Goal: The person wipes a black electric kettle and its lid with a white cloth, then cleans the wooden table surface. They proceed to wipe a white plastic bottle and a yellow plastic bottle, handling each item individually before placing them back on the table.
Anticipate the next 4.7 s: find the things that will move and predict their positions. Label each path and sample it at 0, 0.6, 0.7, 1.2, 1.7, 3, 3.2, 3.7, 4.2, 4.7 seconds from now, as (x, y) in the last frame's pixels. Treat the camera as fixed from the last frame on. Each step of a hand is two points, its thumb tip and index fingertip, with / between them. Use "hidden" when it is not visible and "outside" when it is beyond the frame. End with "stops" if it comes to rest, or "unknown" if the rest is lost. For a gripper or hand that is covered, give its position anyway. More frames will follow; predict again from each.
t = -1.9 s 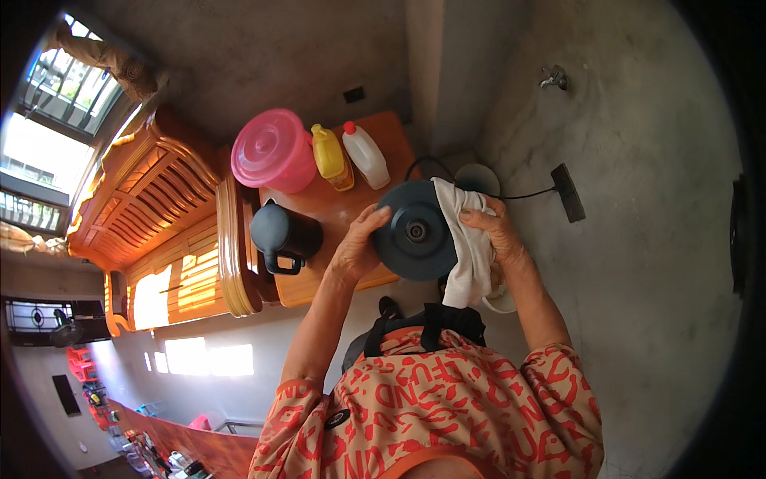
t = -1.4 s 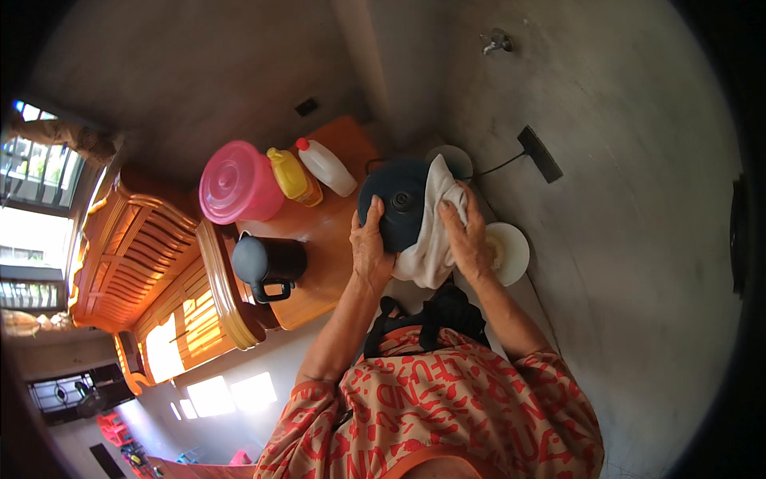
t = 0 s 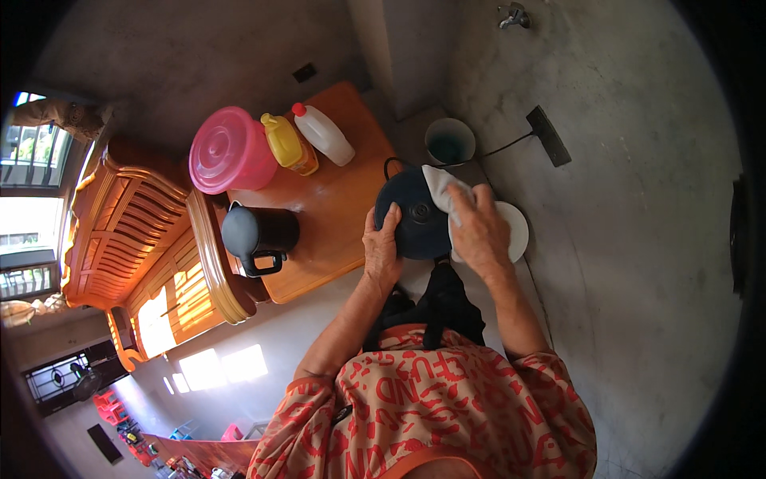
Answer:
round black kettle base: (418, 214) (416, 224) (414, 226) (399, 215) stops
white cloth: (446, 192) (430, 282) (446, 269) (461, 249) (458, 241) (467, 243) (470, 245) (460, 244) (447, 232) (377, 147)
white plastic jug with red cap: (323, 135) (323, 135) (323, 135) (323, 135) (323, 135) (323, 133) (323, 134) (319, 198) (301, 235) (299, 229)
left hand: (393, 206)/(387, 201) (403, 218)/(396, 212) (408, 217)/(402, 208) (404, 211)/(398, 201) (396, 215)/(383, 201) (338, 139)/(320, 145) (326, 126)/(322, 136) (316, 206)/(311, 209) (295, 249)/(278, 252) (359, 206)/(345, 196)
right hand: (455, 217)/(454, 189) (434, 284)/(420, 267) (447, 272)/(436, 253) (460, 245)/(454, 231) (457, 235)/(453, 224) (466, 235)/(461, 222) (468, 238)/(464, 225) (459, 238)/(454, 224) (444, 227)/(439, 209) (376, 151)/(378, 134)

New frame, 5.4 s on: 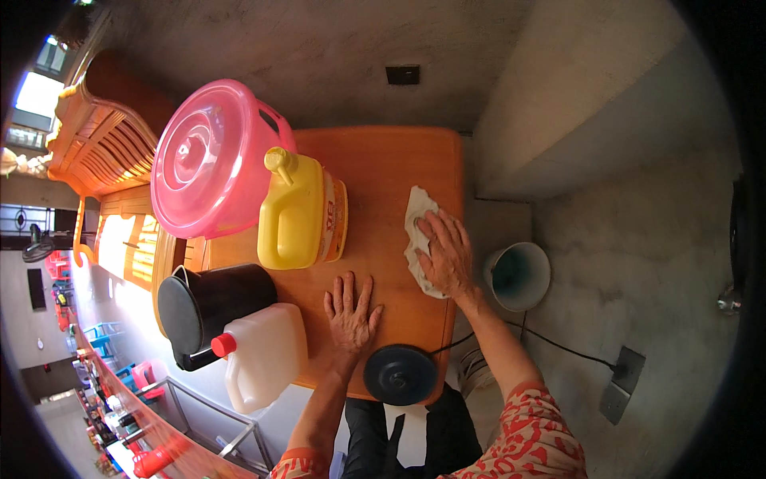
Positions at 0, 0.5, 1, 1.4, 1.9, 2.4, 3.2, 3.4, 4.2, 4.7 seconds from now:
white cloth: (423, 239) (428, 225) (411, 263) (412, 250) (435, 186) (406, 254) (367, 224) (369, 266) (331, 234) (411, 207)
yellow detergent bottle: (300, 212) (300, 212) (289, 232) (257, 241) (246, 240) stops
left hand: (380, 306)/(368, 280) (343, 291)/(287, 285) (298, 261)/(254, 258) (263, 258)/(224, 266) (249, 260)/(197, 270) (352, 294)/(326, 261) (390, 322)/(340, 268) (385, 330)/(334, 269) stops
right hand: (419, 251)/(423, 224) (420, 236)/(429, 205) (404, 282)/(411, 251) (404, 266)/(411, 237) (425, 190)/(436, 163) (403, 273)/(401, 242) (359, 241)/(355, 210) (369, 286)/(357, 254) (322, 255)/(311, 228) (400, 225)/(411, 193)

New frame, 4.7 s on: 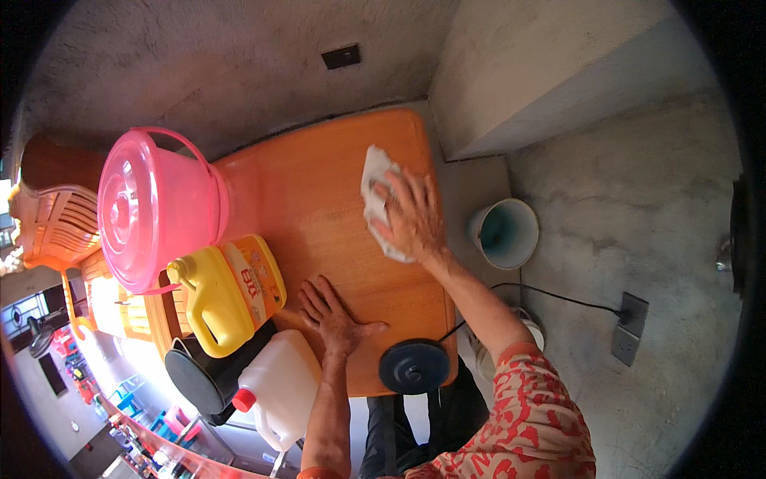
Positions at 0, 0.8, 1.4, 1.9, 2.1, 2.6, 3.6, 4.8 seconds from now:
white cloth: (383, 201) (414, 254) (403, 152) (367, 282) (380, 235) (363, 146) (409, 180) (336, 278)
right hand: (377, 223)/(380, 187) (406, 280)/(410, 243) (396, 162)/(402, 131) (369, 310)/(354, 283) (380, 260)/(372, 229) (344, 151)/(346, 121) (396, 192)/(408, 160) (336, 312)/(323, 274)

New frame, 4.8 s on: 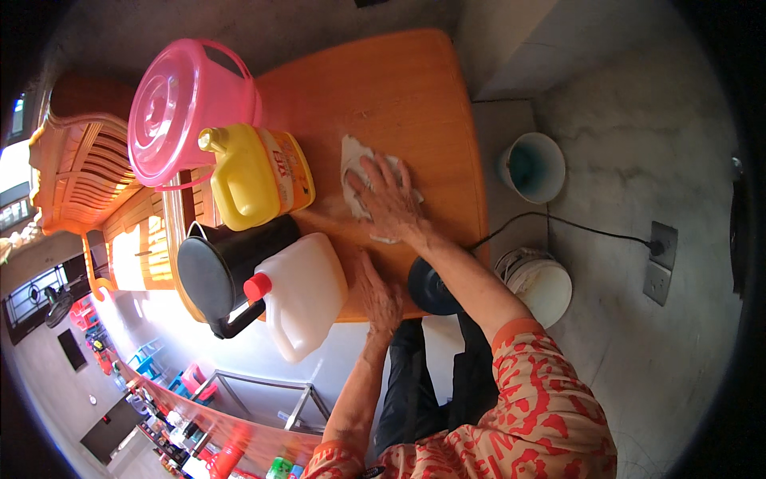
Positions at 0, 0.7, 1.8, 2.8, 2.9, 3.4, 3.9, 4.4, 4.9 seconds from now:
white cloth: (365, 182) (364, 195) (419, 130) (408, 198) (403, 216) (374, 264) (278, 298) (304, 276) (269, 284)
white plastic jug with red cap: (300, 295) (300, 295) (327, 205) (332, 196) stops
black electric kettle: (230, 268) (230, 268) (230, 268) (241, 257) (241, 256) (242, 270) (269, 316) (281, 317) (311, 325)
left hand: (392, 285)/(367, 254) (317, 357)/(272, 346) (346, 246)/(309, 239) (241, 310)/(247, 307) (244, 310)/(250, 309) (257, 318)/(260, 323) (287, 361)/(286, 364) (300, 362)/(285, 365) (318, 378)/(304, 370)
right hand: (364, 219)/(353, 176) (357, 225)/(355, 194) (408, 147)/(416, 116) (386, 214)/(402, 184) (384, 228)/(400, 201) (367, 288)/(367, 261) (281, 301)/(268, 283) (302, 271)/(301, 260) (271, 286)/(267, 279)

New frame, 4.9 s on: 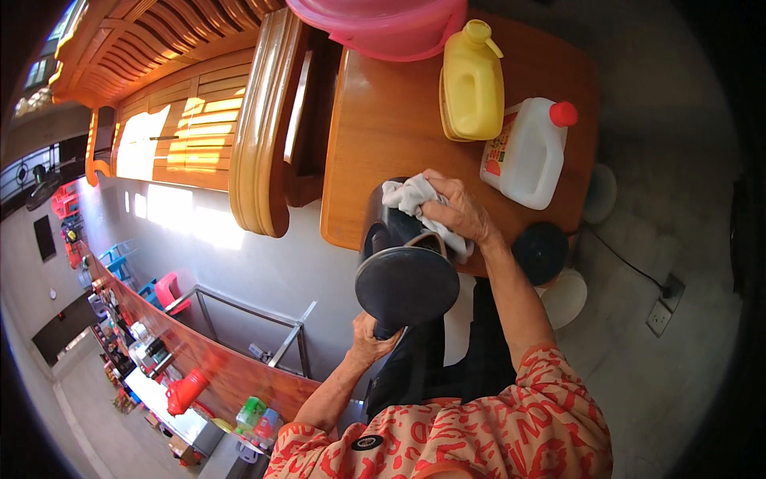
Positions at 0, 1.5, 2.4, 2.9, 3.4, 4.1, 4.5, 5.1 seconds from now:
white cloth: (419, 206) (421, 292) (414, 270) (416, 230) (428, 248) (414, 207) (405, 262) (483, 328)
black electric kettle: (405, 263) (442, 255) (456, 268) (456, 275) (452, 266) (425, 257) (417, 238) (426, 264)
left hand: (402, 324)/(394, 312) (413, 333)/(407, 320) (415, 332)/(412, 320) (411, 334)/(409, 324) (413, 327)/(411, 317) (413, 304)/(404, 290) (402, 295)/(391, 289) (407, 318)/(396, 311)
right hand: (425, 209)/(413, 200) (437, 297)/(417, 284) (424, 282)/(418, 271) (418, 238)/(408, 222) (434, 258)/(420, 234) (419, 235)/(412, 207) (412, 299)/(399, 285) (480, 319)/(495, 260)

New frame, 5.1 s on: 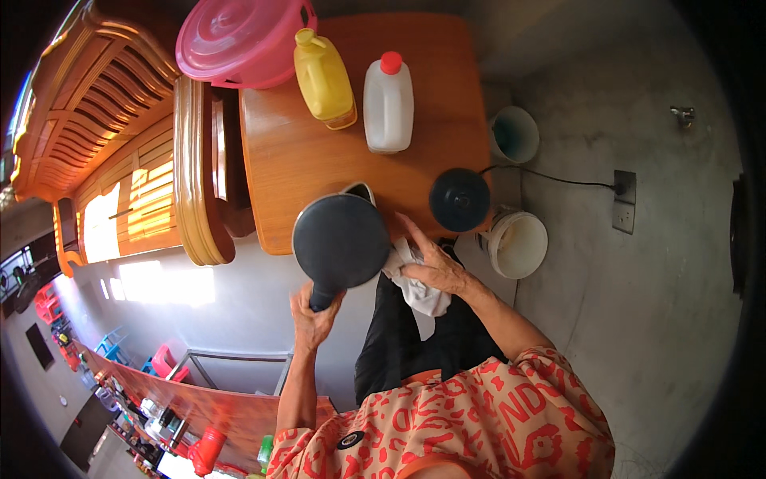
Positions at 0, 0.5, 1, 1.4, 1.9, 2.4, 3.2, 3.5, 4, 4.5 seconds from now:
white cloth: (416, 279) (516, 331) (527, 318) (524, 312) (522, 310) (523, 308) (516, 296) (518, 271) (510, 252) (496, 287)
black electric kettle: (342, 238) (479, 254) (497, 241) (491, 238) (489, 236) (492, 234) (487, 224) (493, 199) (495, 177) (491, 170)
left hand: (343, 292)/(331, 289) (457, 318)/(452, 306) (476, 301)/(471, 290) (473, 293)/(466, 284) (469, 290)/(462, 281) (473, 292)/(467, 277) (470, 279)/(462, 268) (474, 249)/(465, 238) (488, 232)/(457, 197) (339, 84)/(306, 86)
right hand: (410, 271)/(404, 214) (505, 312)/(497, 293) (518, 294)/(513, 274) (516, 287)/(509, 266) (514, 286)/(508, 258) (517, 286)/(510, 263) (508, 276)/(502, 253) (514, 249)/(507, 226) (511, 225)/(507, 202) (504, 273)/(507, 245)

